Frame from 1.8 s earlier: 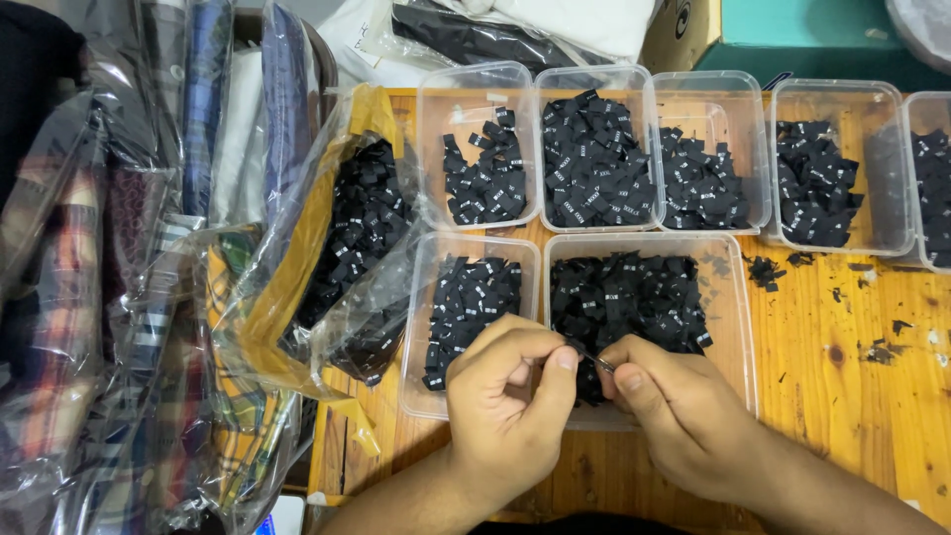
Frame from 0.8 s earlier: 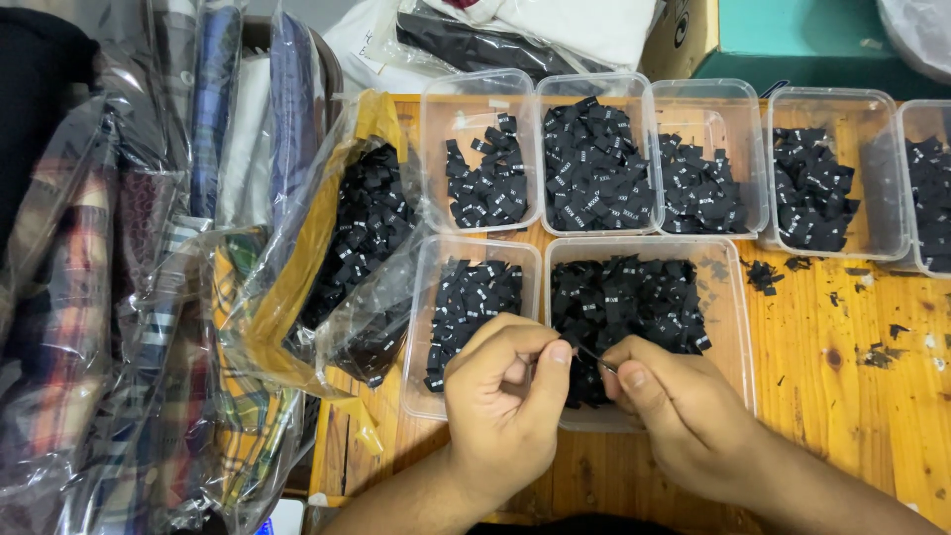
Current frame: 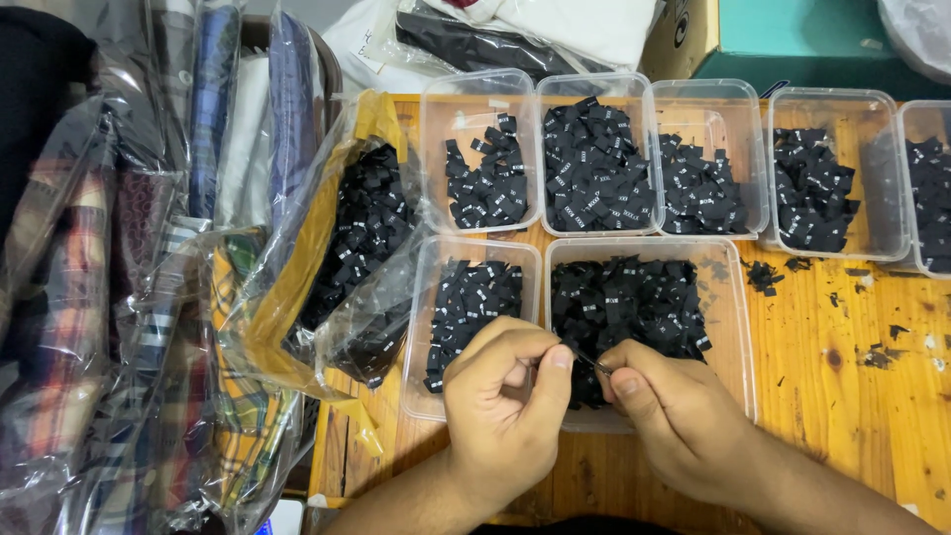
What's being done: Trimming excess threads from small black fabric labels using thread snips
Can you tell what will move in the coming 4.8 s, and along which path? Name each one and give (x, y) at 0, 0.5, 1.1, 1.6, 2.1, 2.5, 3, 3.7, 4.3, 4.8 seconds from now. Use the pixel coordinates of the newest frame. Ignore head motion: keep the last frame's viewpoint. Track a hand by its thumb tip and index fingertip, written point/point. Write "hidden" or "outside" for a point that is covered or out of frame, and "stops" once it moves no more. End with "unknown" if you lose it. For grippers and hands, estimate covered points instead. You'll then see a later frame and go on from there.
black thread snips: (602, 370) (603, 370) (612, 371) (611, 372) (609, 372) (613, 373) (611, 371) (611, 372) (632, 355) (625, 374)
small black fabric label: (571, 348) (571, 349) (578, 352) (581, 354) (580, 354) (582, 355) (580, 355) (580, 355) (595, 349) (591, 358)
left hand: (560, 346)/(566, 364) (559, 348)/(566, 362) (566, 351)/(575, 366) (569, 357)/(578, 375) (570, 355)/(575, 376) (572, 357)/(580, 376) (575, 356)/(579, 378) (571, 357)/(574, 378) (580, 353)/(598, 354) (583, 364)/(586, 373)
right hand: (620, 376)/(606, 397) (618, 376)/(611, 402) (633, 373)/(621, 406) (630, 374)/(621, 412) (626, 373)/(622, 412) (637, 372)/(623, 417) (628, 373)/(620, 411) (627, 373)/(620, 411) (649, 362)/(621, 374) (629, 395)/(615, 382)

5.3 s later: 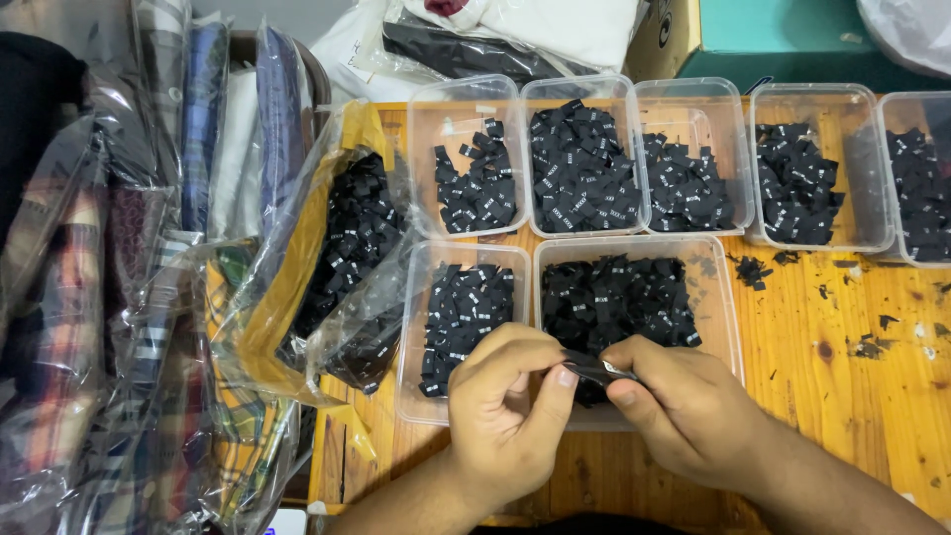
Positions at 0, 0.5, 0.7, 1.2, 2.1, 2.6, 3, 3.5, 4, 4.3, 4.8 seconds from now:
black thread snips: (614, 373) (615, 371) (616, 371) (615, 371) (652, 342) (663, 325) (769, 299) (887, 222) (800, 223) (831, 231) (706, 304)
small black fabric label: (575, 358) (576, 356) (576, 356) (575, 355) (594, 358) (616, 341) (692, 301) hidden hidden hidden hidden
left hand: (563, 365)/(569, 369) (564, 365)/(572, 367) (564, 365)/(572, 367) (564, 363)/(572, 368) (595, 369)/(601, 325) (591, 373)/(603, 322) (592, 373)/(600, 333) (583, 369)/(591, 336) (589, 371)/(597, 340) (576, 366)/(586, 339) (528, 348)/(525, 321)
right hand: (617, 391)/(605, 382) (619, 393)/(606, 378) (619, 390)/(609, 382) (618, 391)/(611, 377) (616, 361)/(610, 360) (622, 342)/(628, 353) (708, 306)/(704, 297) (843, 219)/(843, 224) (765, 214)/(761, 198) (803, 218)/(789, 203) (669, 307)/(657, 294)

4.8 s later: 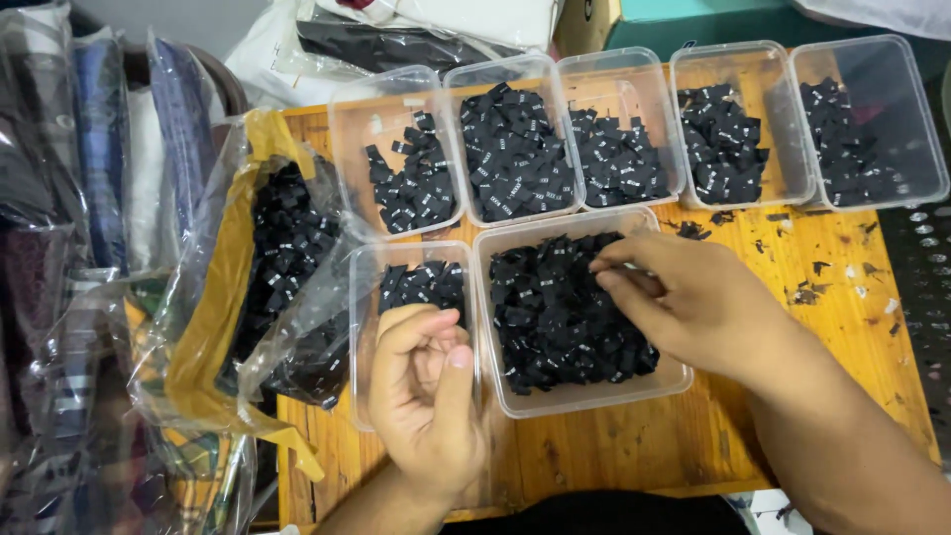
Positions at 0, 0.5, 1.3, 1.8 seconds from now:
black thread snips: (642, 278) (635, 302) (620, 348) (619, 316)
small black fabric label: hidden hidden (551, 349) (529, 341)
left hand: (458, 349)/(453, 322) (458, 349)/(453, 322) (542, 361)/(534, 323) (517, 346)/(505, 322)
right hand: (608, 285)/(596, 273) (555, 288)/(532, 260) (566, 337)/(562, 350) (587, 352)/(563, 332)

